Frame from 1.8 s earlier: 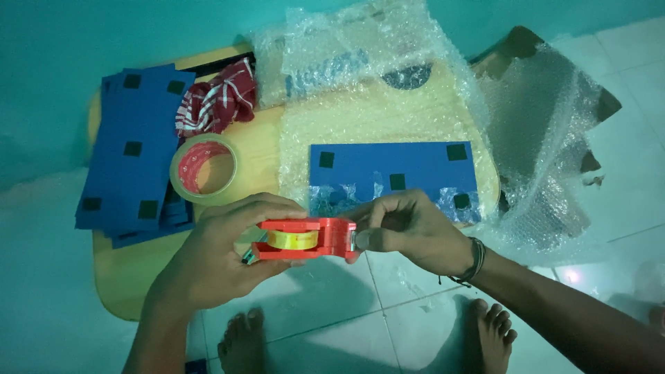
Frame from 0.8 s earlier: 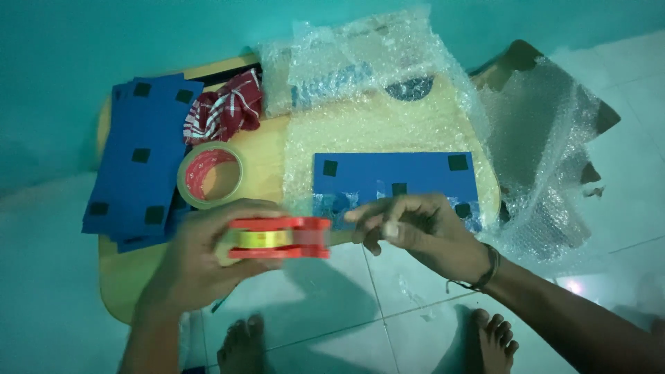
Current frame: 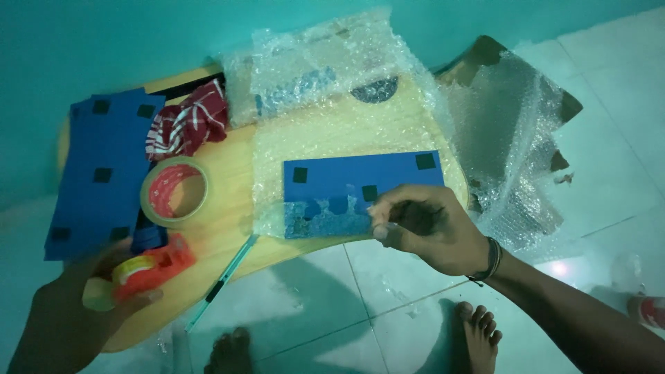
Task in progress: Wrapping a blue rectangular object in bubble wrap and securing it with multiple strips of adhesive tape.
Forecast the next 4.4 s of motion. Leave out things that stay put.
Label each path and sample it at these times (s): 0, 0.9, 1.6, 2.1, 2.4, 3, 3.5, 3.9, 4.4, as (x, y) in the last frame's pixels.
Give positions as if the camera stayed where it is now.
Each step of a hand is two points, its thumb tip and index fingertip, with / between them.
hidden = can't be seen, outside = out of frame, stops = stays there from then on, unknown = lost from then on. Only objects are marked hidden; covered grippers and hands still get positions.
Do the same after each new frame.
strip of clear tape: (378, 231) (460, 196) (427, 208) (424, 212) (424, 208) (426, 203) (421, 209) stops
left hand: (152, 300)/(127, 252) (453, 193)/(448, 195) (418, 189)/(407, 197) (420, 195)/(405, 193) (413, 173)/(406, 162) (435, 193)/(419, 176) (395, 236)/(386, 231) (306, 263)/(306, 230) (303, 259)/(305, 224)
right hand: (381, 237)/(379, 222) (477, 197)/(457, 167) (441, 212)/(443, 183) (439, 214)/(440, 183) (441, 214)/(444, 175) (445, 203)/(458, 175) (443, 261)/(454, 247) (443, 251)/(448, 229) (455, 246)/(442, 233)

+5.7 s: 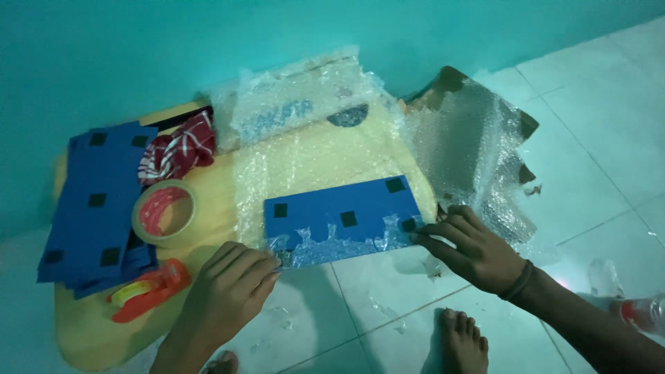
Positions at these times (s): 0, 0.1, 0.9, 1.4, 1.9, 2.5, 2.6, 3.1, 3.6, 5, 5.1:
blue rectangular panel with mirror face: (343, 221) (345, 222) (326, 195) (336, 208) (335, 207) (335, 207) (335, 207) (337, 212) (335, 215) (329, 213) (328, 216)
clear bubble wrap sheet: (328, 175) (330, 175) (321, 179) (329, 185) (331, 184) (330, 184) (328, 186) (335, 212) (333, 215) (325, 213) (325, 217)
left hand: (273, 277)/(275, 267) (273, 275)/(275, 264) (244, 180)/(247, 174) (253, 184)/(259, 188) (264, 162)/(259, 137) (251, 134)/(248, 130) (247, 140)/(246, 139) (257, 226)/(263, 225) (294, 243)/(273, 220) (273, 250)/(265, 259) (268, 252)/(264, 258)
right hand: (433, 252)/(416, 234) (437, 249)/(419, 233) (402, 156)/(392, 146) (407, 167)/(396, 155) (402, 140)/(401, 109) (395, 129)/(386, 111) (402, 133)/(391, 119) (399, 212)/(393, 198) (405, 213)/(393, 201) (353, 197)/(351, 180) (299, 247)/(285, 217)

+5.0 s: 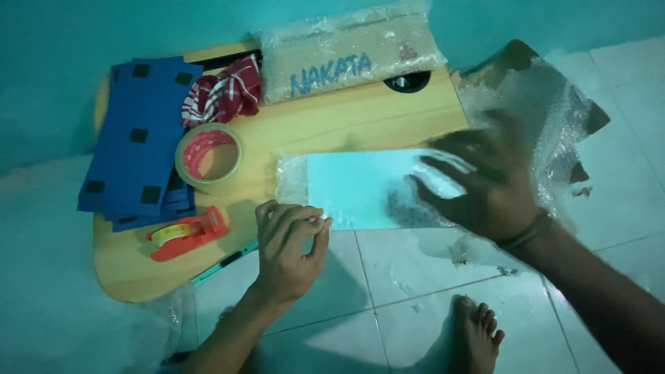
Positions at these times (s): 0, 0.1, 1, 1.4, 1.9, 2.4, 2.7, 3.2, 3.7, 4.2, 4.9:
teal utility knife: (228, 262) (228, 262) (228, 262) (228, 262) (228, 262) (228, 262) (254, 265) (298, 277) stops
left hand: (327, 220)/(321, 227) (321, 220)/(320, 226) (312, 203)/(307, 200) (288, 211)/(277, 204) (295, 304)/(301, 299) (304, 328)/(310, 316) (356, 305)/(345, 304) (355, 237)/(358, 179) (394, 196)/(406, 169) (404, 186)/(407, 156) (373, 234)/(377, 188)
right hand: (418, 176)/(424, 158) (354, 220)/(344, 187) (330, 200)/(328, 200) (347, 220)/(339, 209) (348, 220)/(337, 206) (346, 243)/(346, 233) (375, 236)/(375, 216) (440, 217)/(430, 166) (419, 172)/(411, 151) (445, 197)/(427, 155) (455, 234)/(457, 199)

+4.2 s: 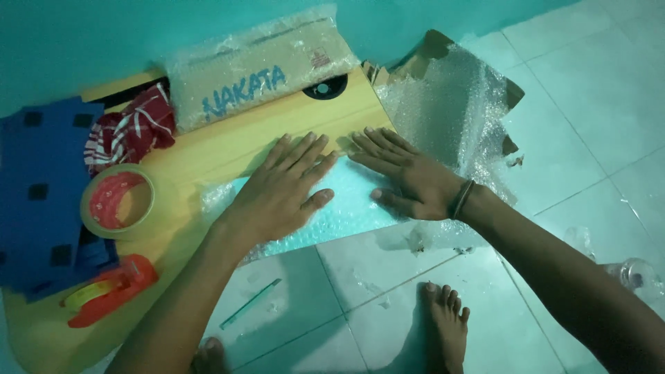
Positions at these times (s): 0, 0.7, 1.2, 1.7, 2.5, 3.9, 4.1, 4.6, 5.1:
left hand: (333, 190)/(336, 158) (310, 244)/(309, 196) (311, 245)/(308, 196) (267, 245)/(259, 201) (258, 256)/(251, 229) (255, 260)/(248, 223) (253, 261)/(248, 222) (253, 259)/(248, 229) (254, 266)/(253, 244)
right hand: (372, 195)/(352, 154) (393, 227)/(389, 193) (388, 229)/(376, 219) (380, 241)/(376, 214) (382, 218)/(386, 172) (388, 209)/(387, 194) (393, 217)/(386, 206) (373, 222)/(394, 197) (315, 269)/(291, 225)

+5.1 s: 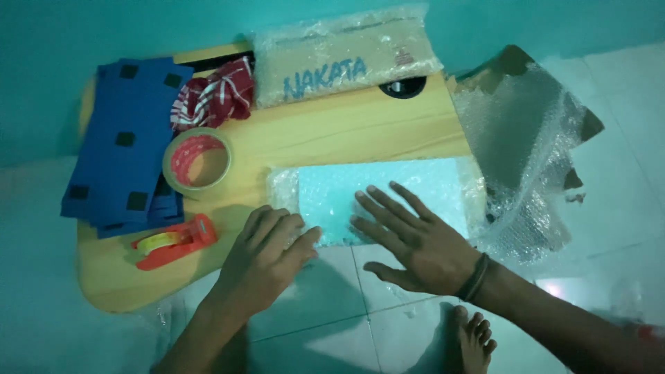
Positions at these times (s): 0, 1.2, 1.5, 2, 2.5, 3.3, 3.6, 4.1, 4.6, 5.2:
left hand: (313, 251)/(317, 229) (360, 221)/(362, 206) (368, 225)/(366, 217) (362, 225)/(358, 220) (365, 225)/(360, 215) (361, 227)/(358, 220) (360, 231)/(365, 209) (362, 225)/(363, 212) (361, 223)/(358, 220) (363, 231)/(367, 214)
right hand: (369, 266)/(355, 218) (384, 220)/(372, 197) (384, 220)/(373, 198) (385, 221)/(373, 200) (377, 210)/(372, 203) (384, 218)/(374, 202) (384, 220)/(375, 205) (379, 216)/(372, 200) stops

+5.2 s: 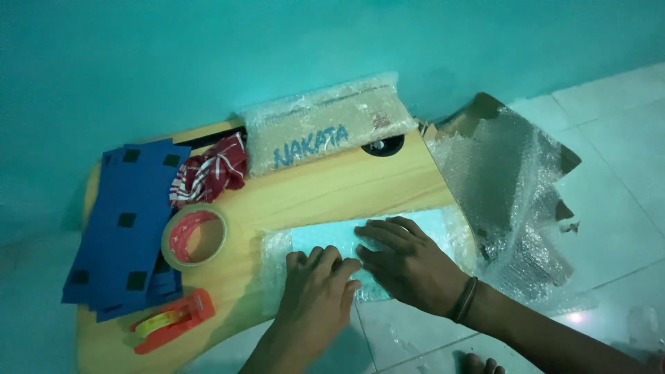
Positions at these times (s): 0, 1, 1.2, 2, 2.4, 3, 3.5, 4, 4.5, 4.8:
left hand: (356, 285)/(357, 267) (365, 309)/(359, 276) (366, 304)/(358, 273) (352, 278)/(359, 272) (339, 290)/(342, 275) (329, 276)/(338, 274) (327, 276)/(341, 268) (331, 279)/(343, 270) (330, 276)/(339, 270) (332, 272)/(339, 269)
right hand: (368, 269)/(359, 252) (372, 276)/(361, 253) (372, 275)/(361, 252) (373, 300)/(363, 258) (382, 282)/(365, 264) (377, 272)/(370, 258) (372, 294)/(367, 262) (374, 291)/(356, 272) (362, 280)/(361, 272) (366, 278)/(354, 269)

